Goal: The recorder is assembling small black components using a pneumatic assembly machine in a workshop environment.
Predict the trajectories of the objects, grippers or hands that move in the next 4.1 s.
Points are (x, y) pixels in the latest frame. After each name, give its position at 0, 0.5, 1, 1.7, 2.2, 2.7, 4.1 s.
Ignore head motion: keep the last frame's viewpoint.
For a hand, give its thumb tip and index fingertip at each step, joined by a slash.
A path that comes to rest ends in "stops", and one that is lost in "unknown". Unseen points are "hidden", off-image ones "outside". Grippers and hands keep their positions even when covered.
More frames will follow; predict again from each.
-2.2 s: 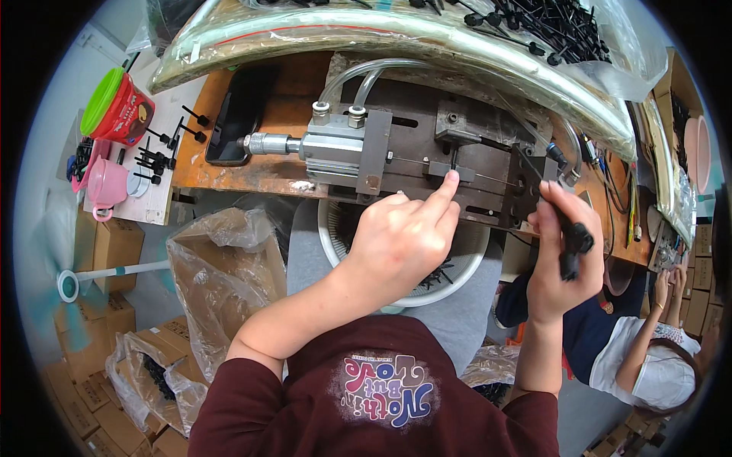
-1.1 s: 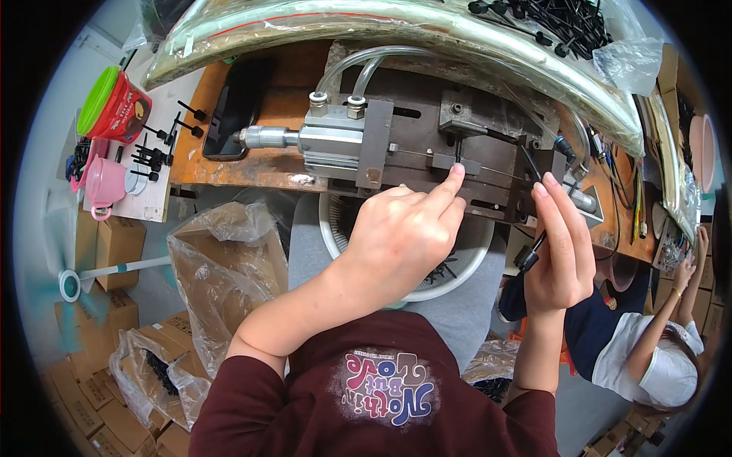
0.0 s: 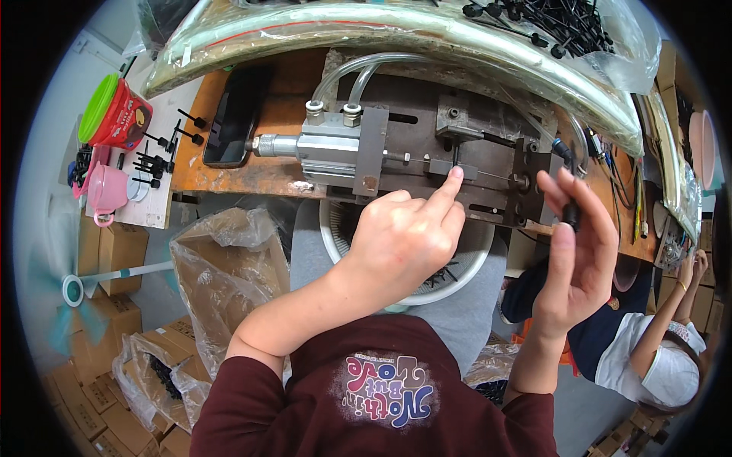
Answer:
bunch of black plastic pins: (570, 208) (472, 190) (454, 175) hidden hidden hidden hidden
black plastic pin: hidden hidden (513, 37) (456, 163) (453, 161) hidden hidden
bunch of black plastic pins: hidden hidden hidden (527, 12) (570, 59) (516, 231) (535, 224)
black plastic pin: hidden hidden hidden hidden hidden (463, 187) (457, 158)
left hand: (442, 235)/(447, 214) (493, 13)/outside (519, 49)/(518, 32) (436, 238)/(445, 222) (452, 232)/(457, 207) (449, 250)/(465, 224) (444, 232)/(449, 210)
right hand: (561, 227)/(584, 186) (466, 242)/(471, 224) (453, 234)/(455, 207) (533, 32)/(523, 6) (573, 65)/(551, 29) (507, 220)/(501, 182) (500, 243)/(544, 206)

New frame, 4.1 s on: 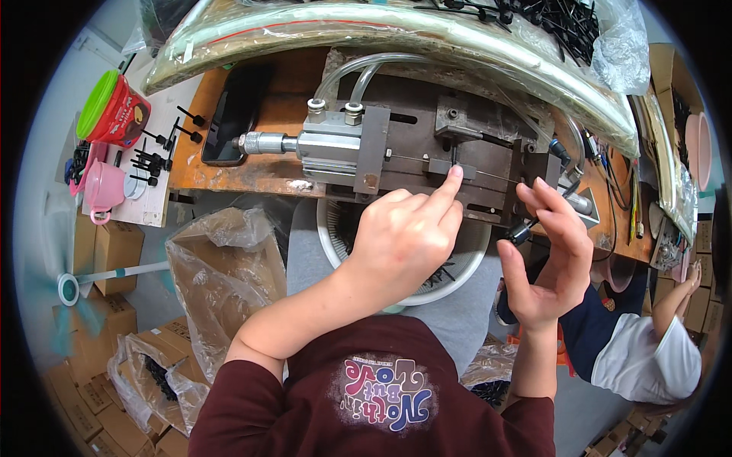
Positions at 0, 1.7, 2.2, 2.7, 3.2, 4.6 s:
black plastic pin: hidden (484, 11) (460, 221) (489, 218) (460, 242) (452, 191)
left hand: (441, 231)/(446, 210) (486, 30)/(485, 11) (422, 284)/(438, 252) (424, 317)/(440, 296) (424, 310)/(438, 286) (432, 267)/(440, 240)
right hand: (498, 241)/(541, 204) (516, 142)/(526, 124) (496, 174)/(456, 164) (520, 172)/(499, 181) (489, 192)/(469, 208) (498, 98)/(516, 66)

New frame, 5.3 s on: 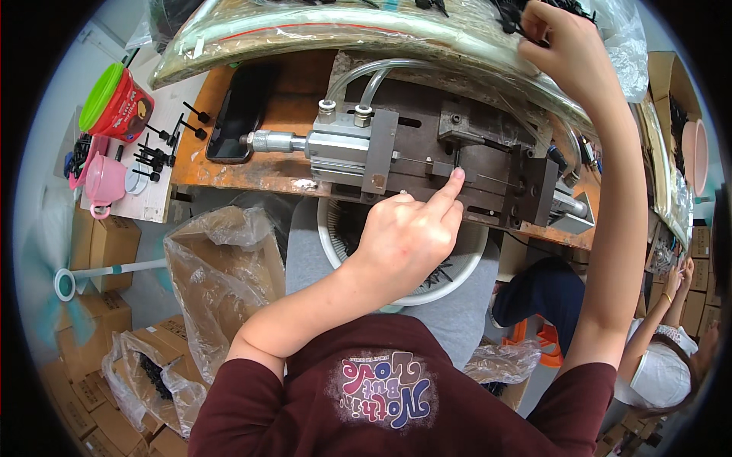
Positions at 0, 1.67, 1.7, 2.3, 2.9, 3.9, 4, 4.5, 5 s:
black plastic pin: hidden hidden hidden (472, 1) (549, 6) (533, 154) (545, 161) (528, 208) (455, 195)
left hand: (439, 231)/(447, 214) (444, 238)/(450, 210) (446, 242)/(451, 217) (448, 240)/(448, 216) (442, 235)/(446, 216) (450, 233)/(460, 210) (443, 240)/(451, 218) (434, 229)/(443, 211) (451, 18)/(456, 7)
right hand: (528, 43)/(530, 26) outside outside (465, 16)/outside (542, 13)/outside (528, 201)/(543, 175) (529, 209)/(551, 185) (505, 234)/(529, 207) (456, 240)/(462, 224)

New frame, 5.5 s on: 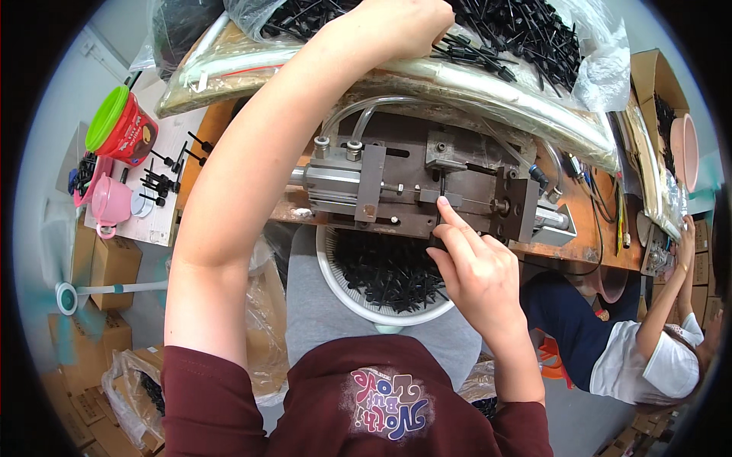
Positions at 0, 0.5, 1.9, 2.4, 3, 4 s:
bunch of black plastic pins: hidden hidden (542, 73) (509, 224) (524, 221) (543, 200)
left hand: (418, 39)/(418, 37) outside (427, 260)/(432, 244) (436, 256)/(444, 233) (431, 264)/(438, 243) (435, 268)/(436, 249)
right hand: (437, 254)/(445, 238) (499, 82)/(504, 59) (536, 49)/(529, 58) (494, 200)/(496, 209) (526, 215)/(510, 211) (531, 197)/(519, 186)

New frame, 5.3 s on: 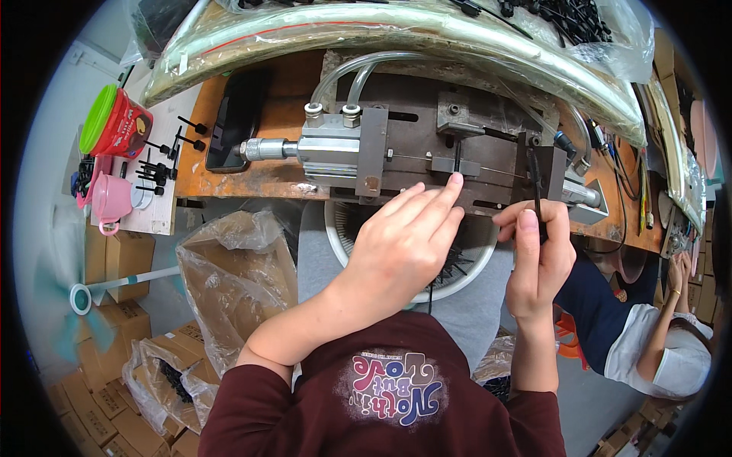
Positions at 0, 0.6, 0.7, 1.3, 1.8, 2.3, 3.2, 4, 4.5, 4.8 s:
bunch of black plastic pins: (536, 189) (513, 177) (496, 147) (460, 156) hidden hidden hidden hidden hidden hidden
bunch of black plastic pins: hidden hidden hidden (475, 6) (525, 119) (505, 193) (526, 183) (454, 178) hidden hidden
black plastic pin: hidden hidden hidden hidden hidden (451, 172) (457, 158) hidden hidden hidden
black plastic pin: hidden hidden hidden hidden hidden hidden hidden outside (472, 103) (456, 183)
left hand: (447, 231)/(455, 210) (489, 238)/(510, 212) (480, 228)/(501, 194) (448, 230)/(452, 209) (479, 211)/(478, 172) (456, 228)/(466, 192) (465, 237)/(466, 198) outside (468, 182)/(477, 143) (450, 244)/(448, 218)
right hand: (521, 212)/(519, 207) (511, 199)/(486, 169) (507, 174)/(483, 142) (471, 13)/(492, 14) (512, 101)/(502, 94) (500, 187)/(498, 167) (508, 232)/(523, 202) (450, 229)/(462, 210) outside (506, 8)/outside

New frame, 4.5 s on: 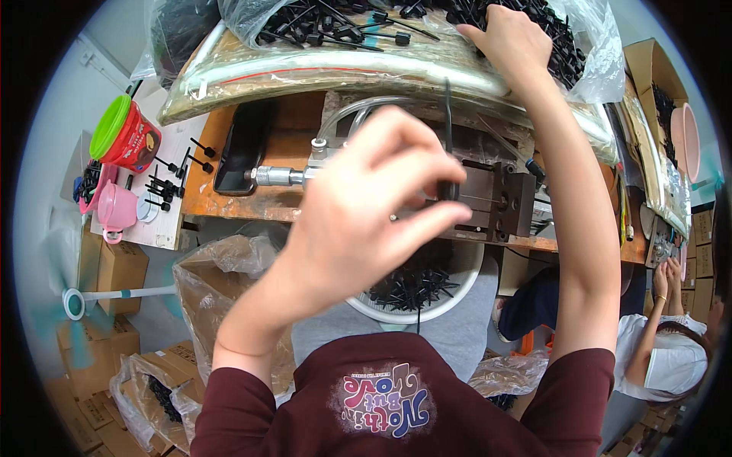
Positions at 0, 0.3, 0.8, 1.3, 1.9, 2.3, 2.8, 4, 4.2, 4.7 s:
black plastic pin: (448, 143) (438, 209) (440, 187) (442, 185) hidden hidden hidden hidden hidden hidden
bunch of black plastic pins: hidden (476, 35) (492, 55) (504, 54) (550, 47) (496, 173) (535, 188) (561, 224) (550, 243) (480, 276)
black plastic pin: hidden hidden hidden hidden hidden (447, 213) (440, 191) hidden hidden hidden
left hand: (446, 206)/(452, 175) (434, 262)/(432, 240) (437, 250)/(439, 234) (436, 250)/(438, 234) (456, 284)/(445, 250) (439, 235)/(454, 196) (433, 259)/(436, 239) (436, 257)/(436, 239) (434, 250)/(436, 232) (463, 286)/(472, 250)
right hand: (473, 29)/(497, 27) (488, 48)/(489, 34) (496, 70)/(506, 61) (506, 63)/(504, 45) (523, 35)/(530, 42) (478, 173)/(470, 169) (528, 178)/(514, 183) (526, 207)/(532, 175) (524, 219)/(529, 184) (482, 252)/(478, 213)

